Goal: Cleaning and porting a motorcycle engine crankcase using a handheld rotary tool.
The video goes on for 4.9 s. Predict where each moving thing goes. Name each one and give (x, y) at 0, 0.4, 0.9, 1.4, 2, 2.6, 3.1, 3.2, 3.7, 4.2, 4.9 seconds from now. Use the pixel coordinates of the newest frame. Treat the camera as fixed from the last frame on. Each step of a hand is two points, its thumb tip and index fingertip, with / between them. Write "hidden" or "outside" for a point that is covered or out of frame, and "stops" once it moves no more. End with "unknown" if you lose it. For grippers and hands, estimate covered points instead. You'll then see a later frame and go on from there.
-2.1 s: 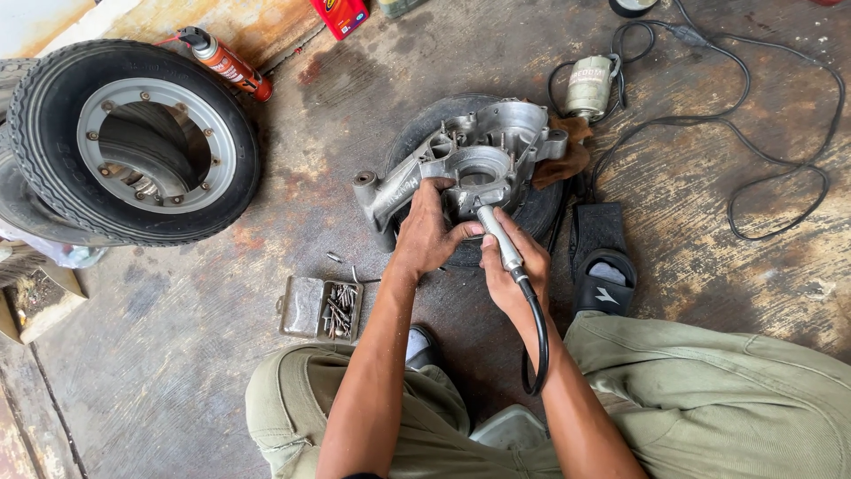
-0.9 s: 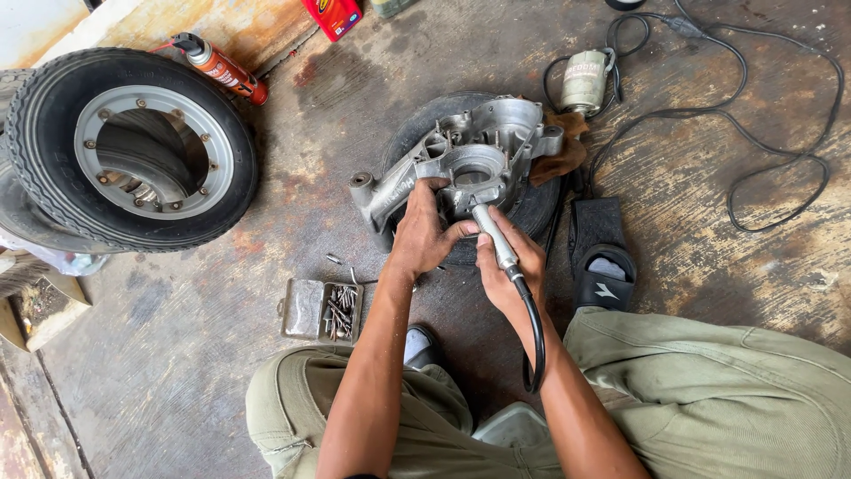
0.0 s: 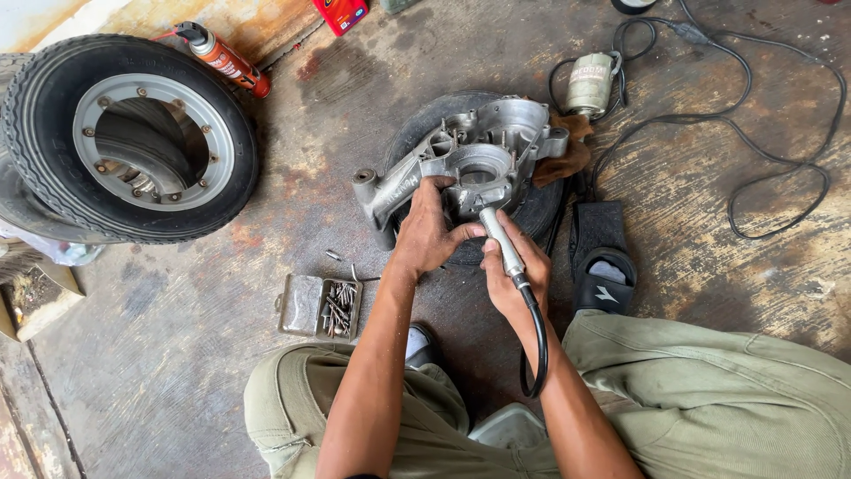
left hand: (485, 231)/(449, 186) (486, 234)/(449, 186) (467, 228)/(449, 188) stops
right hand: (492, 243)/(499, 213) (493, 245)/(502, 213) (496, 247)/(505, 216) (490, 244)/(502, 214) (486, 247)/(498, 216) (497, 246)/(511, 216) (497, 252)/(508, 221) stops

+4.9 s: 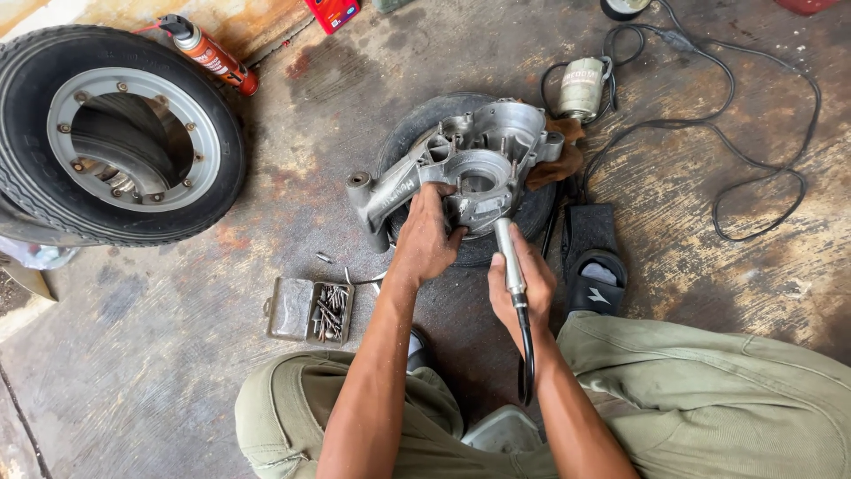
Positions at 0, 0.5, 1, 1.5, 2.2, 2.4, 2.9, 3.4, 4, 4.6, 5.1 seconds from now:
silver rotary tool handpiece with flexible shaft: (509, 254) (506, 253) (513, 250) (519, 246) (504, 252) (513, 249) (515, 244) (513, 245) (494, 254) stops
left hand: (463, 232)/(449, 194) (465, 233)/(451, 195) (466, 233)/(452, 194) (466, 232)/(452, 192) (467, 230)/(452, 192) (467, 231)/(453, 192) (464, 231)/(452, 192) (464, 231)/(450, 193) (470, 234)/(453, 188) (482, 246)/(461, 186) (483, 248)/(461, 184)
right hand: (498, 258)/(512, 227) (493, 256)/(506, 225) (504, 249)/(516, 219) (510, 248)/(522, 218) (494, 253)/(504, 221) (504, 252)/(515, 221) (503, 248)/(516, 217) (502, 248)/(513, 218) (478, 255)/(491, 221) stops

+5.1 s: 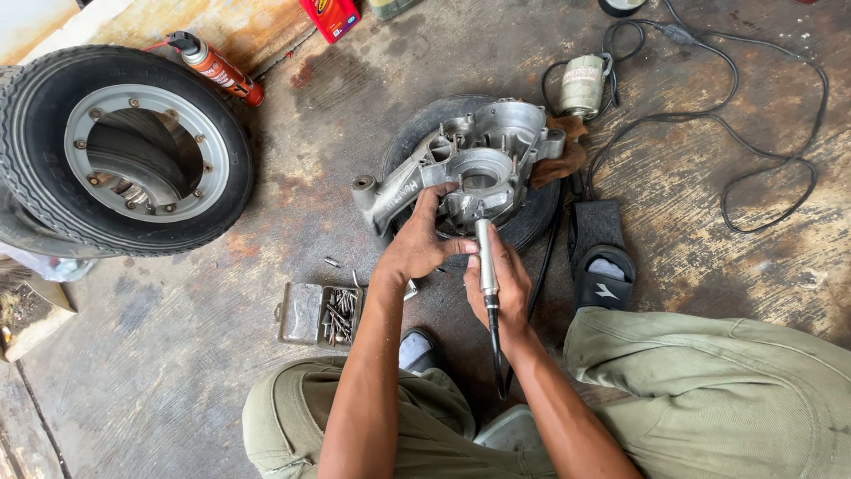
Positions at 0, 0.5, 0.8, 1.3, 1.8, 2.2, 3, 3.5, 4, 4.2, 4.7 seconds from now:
left hand: (479, 249)/(456, 187) (480, 251)/(456, 188) (479, 250)/(455, 189) (479, 249)/(457, 188) (479, 248)/(456, 188) (478, 248)/(456, 186) (461, 231)/(454, 190) (478, 244)/(452, 184) stops

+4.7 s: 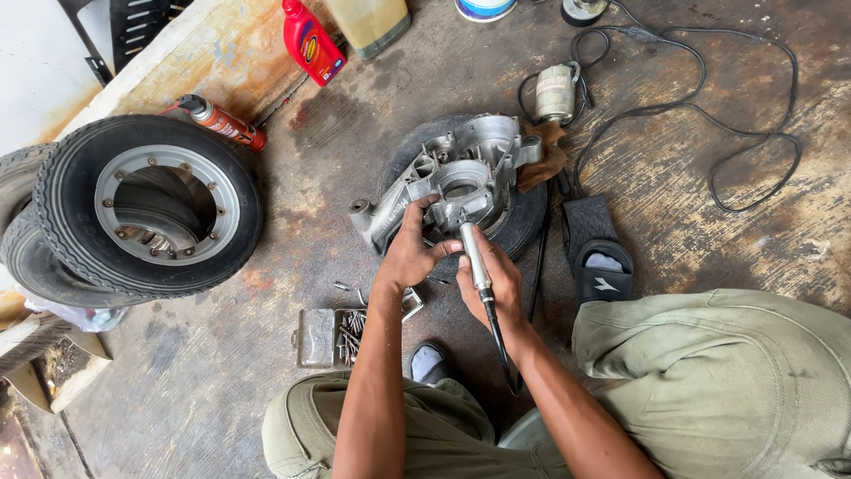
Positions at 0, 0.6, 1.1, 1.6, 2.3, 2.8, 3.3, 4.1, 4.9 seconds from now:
silver aluminium engine crankcase: (452, 178) (455, 176) (450, 172) (449, 171) (452, 173) (463, 181) (430, 133) (391, 126) (429, 164)
silver rotary tool handpiece with flexible shaft: (475, 257) (496, 253) (503, 241) (498, 241) (525, 228) (514, 222) (495, 131) (462, 128) (507, 155)
left hand: (463, 249)/(437, 198) (449, 231)/(431, 192) (436, 220)/(419, 184) (434, 216)/(416, 181) (419, 173)/(421, 184) (419, 183)/(434, 191) (370, 173)/(397, 178) (383, 212)/(404, 219) (426, 217)/(423, 189)
right hand: (461, 261)/(468, 228) (485, 257)/(494, 228) (488, 248)/(502, 217) (482, 250)/(497, 216) (512, 226)/(532, 202) (503, 216)/(513, 197) (480, 125)/(486, 102) (444, 130)/(442, 106) (495, 154)/(496, 132)

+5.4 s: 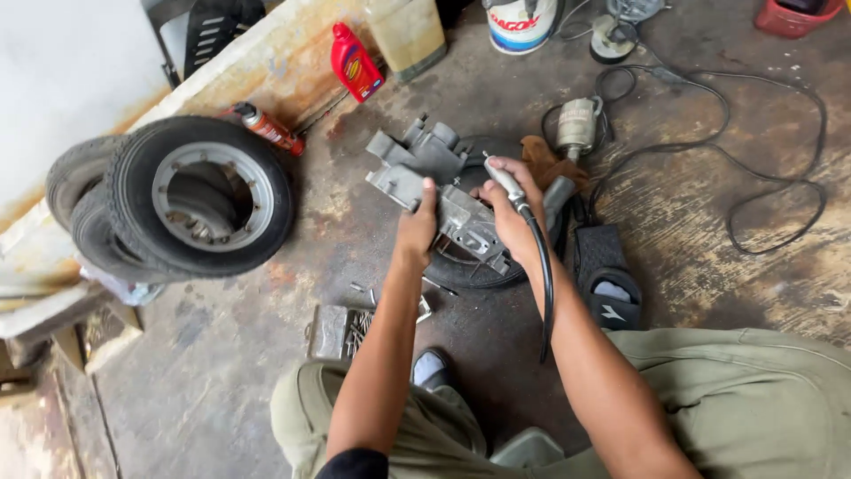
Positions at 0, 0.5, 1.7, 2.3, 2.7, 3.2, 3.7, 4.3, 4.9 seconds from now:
silver aluminium engine crankcase: (436, 190) (418, 199) (428, 175) (405, 157) (411, 159) (419, 156) (405, 170) (398, 185) (385, 188)
silver rotary tool handpiece with flexible shaft: (507, 182) (460, 187) (558, 217) (541, 216) (533, 260) (525, 253) (503, 235) (489, 234) (491, 247)
left hand: (433, 179)/(423, 201) (410, 180)/(396, 198) (418, 166)/(413, 174) (419, 170)/(408, 173) (415, 172)/(409, 173) (423, 170)/(418, 168) (414, 181)/(402, 180) (409, 191)/(395, 200) (413, 198)/(387, 204)
right hand: (490, 181)/(493, 156) (443, 195)/(437, 169) (530, 231)/(533, 194) (516, 228)/(514, 197) (515, 272)/(517, 239) (521, 279)/(509, 239) (504, 249)/(509, 229) (482, 252)/(480, 226) (486, 255)/(484, 238)

